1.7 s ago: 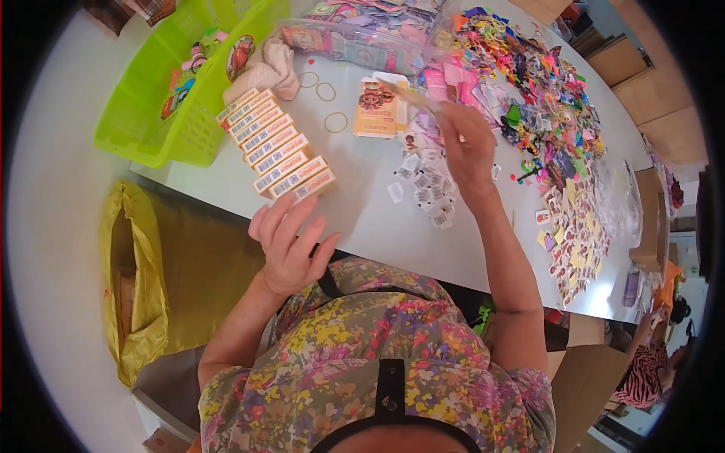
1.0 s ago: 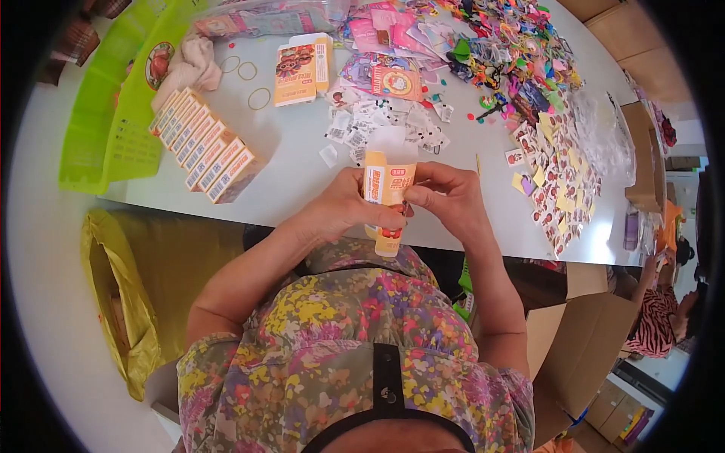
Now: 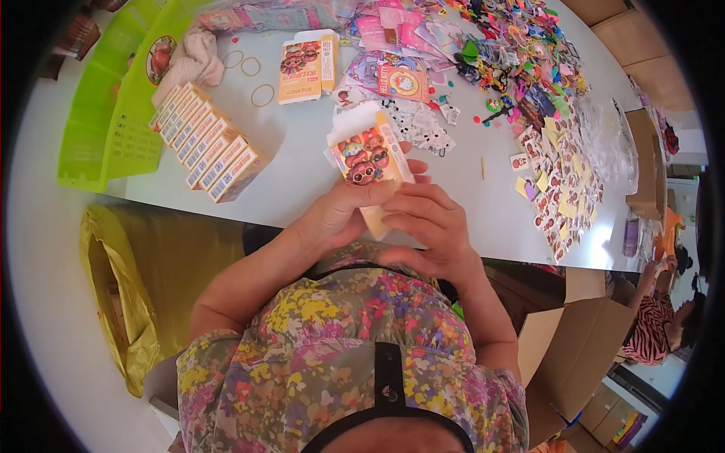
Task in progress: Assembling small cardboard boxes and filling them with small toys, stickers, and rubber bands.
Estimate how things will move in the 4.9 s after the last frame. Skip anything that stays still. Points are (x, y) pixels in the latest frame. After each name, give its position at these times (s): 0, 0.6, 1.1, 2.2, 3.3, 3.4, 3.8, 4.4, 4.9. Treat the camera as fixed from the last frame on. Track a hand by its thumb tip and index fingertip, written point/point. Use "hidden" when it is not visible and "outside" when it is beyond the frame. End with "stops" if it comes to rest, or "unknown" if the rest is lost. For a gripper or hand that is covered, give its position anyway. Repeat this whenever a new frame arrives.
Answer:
orange cartoon cardboard box: (369, 165) (398, 204) (402, 218) (399, 239) (373, 187) (375, 182) (389, 172) (399, 186) (411, 186)
left hand: (386, 183)/(411, 148) (396, 198)/(395, 167) (392, 227)/(394, 183) (397, 226)/(400, 218) (379, 220)/(368, 149) (382, 217)/(366, 148) (397, 195)/(387, 142) (406, 210)/(397, 153) (412, 209)/(406, 157)
right hand: (392, 236)/(401, 212) (418, 182)/(413, 187) (420, 210)/(427, 189) (424, 234)/(422, 221) (425, 124)/(427, 116) (428, 121)/(430, 113) (446, 160)/(446, 163) (503, 180)/(508, 168) (519, 162)/(519, 160)

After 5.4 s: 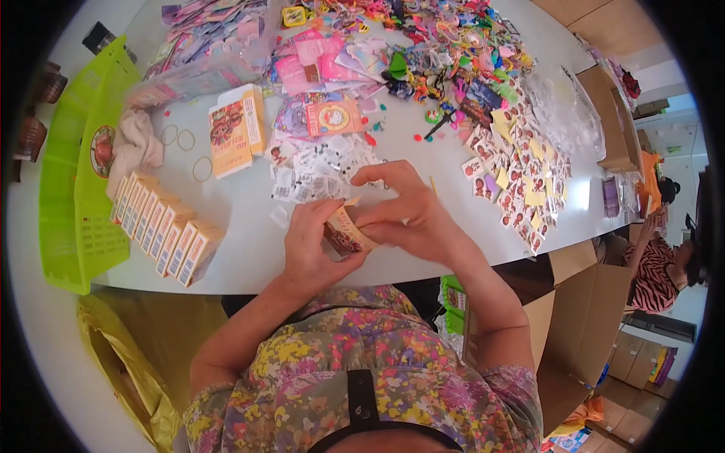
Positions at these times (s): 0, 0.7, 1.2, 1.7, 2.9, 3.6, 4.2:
orange cartoon cardboard box: (347, 231) (354, 225) (343, 214) (344, 225) (357, 210) (350, 214) (341, 213)
pink Hello Kitty card packet: (333, 117) (328, 123) (366, 195) hidden hidden hidden hidden
black cord bracelet: hidden hidden hidden hidden (401, 194) (403, 177) (363, 208)
left hand: (359, 244)/(341, 201) (361, 241)/(335, 196) (354, 232)/(328, 189) (355, 235)/(334, 196) (364, 229)/(338, 186) (363, 233)/(334, 191) (359, 229)/(330, 190)
right hand: (376, 208)/(369, 202) (341, 121)/(350, 103) (394, 176)/(399, 169) (375, 209)/(368, 202) (394, 179)/(387, 177) (400, 171)/(400, 163) (371, 205)/(368, 189)

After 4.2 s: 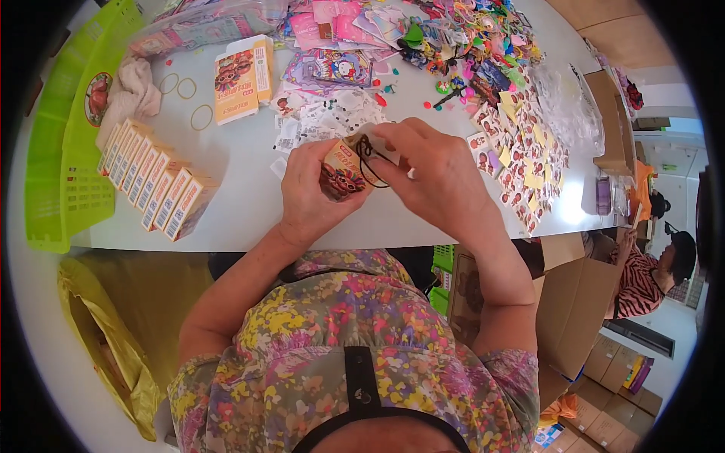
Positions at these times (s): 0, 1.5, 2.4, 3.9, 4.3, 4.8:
orange cartoon cardboard box: (346, 170) (351, 225) (354, 235) (198, 212) stops
orange cartoon cardboard box: (241, 80) (241, 80) (241, 80) (241, 79) (250, 73) (246, 62)
left hand: (363, 188)/(339, 142) (343, 236)/(330, 187) (343, 206)/(339, 199) (222, 228)/(142, 219) (263, 261)/(221, 250) (270, 214)/(256, 194)
right hand: (383, 159)/(382, 141) (369, 207)/(369, 189) (370, 209)/(366, 207) (260, 124)/(253, 86) (256, 87)/(280, 39) (260, 79)/(277, 36)

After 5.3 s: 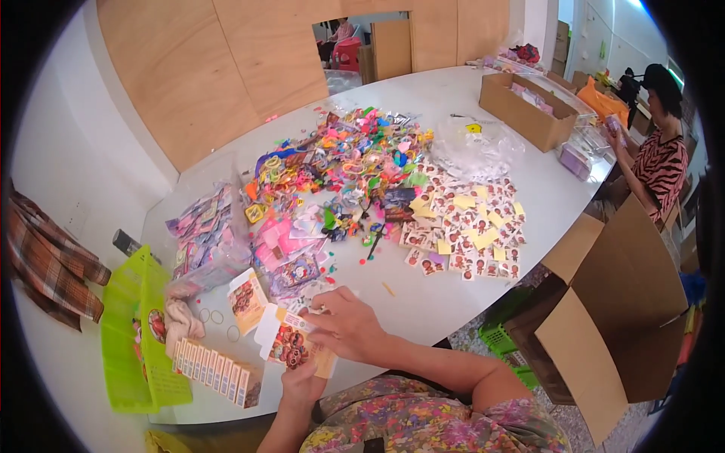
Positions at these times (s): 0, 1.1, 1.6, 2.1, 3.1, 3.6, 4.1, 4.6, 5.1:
orange cartoon cardboard box: (294, 343) (353, 364) (356, 360) (350, 363) (320, 343) (339, 350) (330, 345) stops
left hand: (307, 357)/(299, 312) (348, 366)/(328, 340) (349, 348)/(344, 341) (345, 349)/(344, 347) (349, 369)/(315, 328) (362, 377)/(336, 337) (361, 367)/(331, 329) (357, 357)/(325, 323) (358, 357)/(323, 323)
right hand: (315, 333)/(304, 309) (355, 354)/(356, 326) (365, 336)/(363, 331) (367, 343)/(366, 344) (416, 261)/(403, 254) (355, 296)/(348, 286) (326, 290)/(326, 286) (323, 293)/(321, 286) (329, 283)/(331, 282)

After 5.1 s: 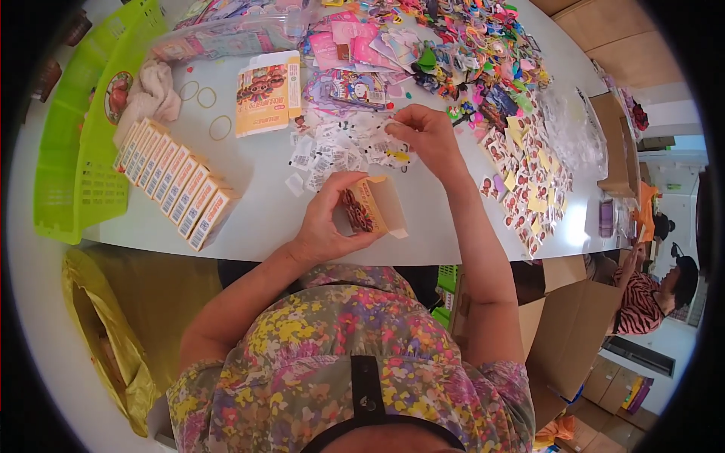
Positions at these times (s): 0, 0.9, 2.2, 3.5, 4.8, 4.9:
orange cartoon cardboard box: (370, 207) (359, 196) (362, 207) (364, 195) (354, 190) (354, 191)
small white barcode packet: (384, 128) (390, 194) hidden hidden hidden hidden
cartoon character sticker: hidden hidden (373, 212) (383, 194) (380, 184) (378, 188)
blue and purple card packet: hidden hidden hidden (402, 58) (404, 172) (401, 178)
green plastic toy: (426, 60) (426, 60) (434, 76) hidden (438, 78) (438, 78)
left hand: (374, 234)/(362, 173) (372, 215)/(349, 168) (368, 230)/(348, 178) (373, 216)/(348, 168) (368, 210)/(339, 164) (369, 210)/(340, 164)
right hand: (387, 128)/(389, 128) (400, 186)/(400, 183) (445, 77)/(447, 73) (425, 52)/(425, 55) (444, 194)/(445, 186) (444, 193)/(446, 186)

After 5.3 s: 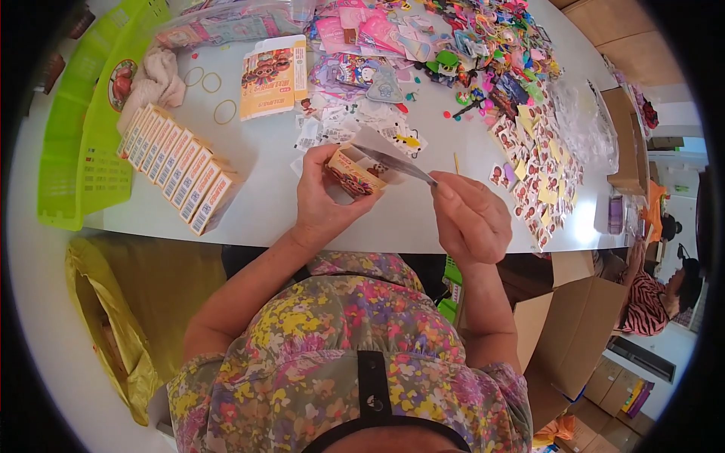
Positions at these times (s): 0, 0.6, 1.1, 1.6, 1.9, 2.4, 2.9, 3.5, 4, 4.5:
orange cartoon cardboard box: (356, 173) (355, 176) (347, 170) (341, 168) (339, 166) (359, 184) (355, 168) stops
blue and purple card packet: (393, 162) (383, 179) (395, 194) (390, 199) (373, 189) (377, 186) (364, 161) (371, 169) (370, 165) hidden
pale blue translucent packet: (384, 86) (384, 86) (384, 86) (384, 86) (384, 86) (384, 86) (388, 77) (365, 107) stops
green plastic toy: (446, 62) (446, 62) (446, 62) (446, 62) (446, 62) (446, 62) (446, 62) (448, 63) (483, 79) (407, 152)
left hand: (375, 193)/(338, 148) (367, 190)/(324, 154) (362, 184)/(317, 150) (361, 184)/(322, 148) (365, 187)/(325, 152) (364, 193)/(342, 158) (363, 188)/(333, 141) (369, 199)/(346, 146) (370, 197)/(345, 148) (374, 190)/(349, 147)
right hand: (440, 185)/(446, 186) (439, 197)/(445, 199) (451, 212)/(456, 219) (435, 210)/(443, 216) (420, 204)/(422, 207) (403, 192)/(397, 179) (387, 97)/(401, 68) (454, 77)/(461, 67) (493, 94)/(484, 82) (449, 166)/(437, 151)

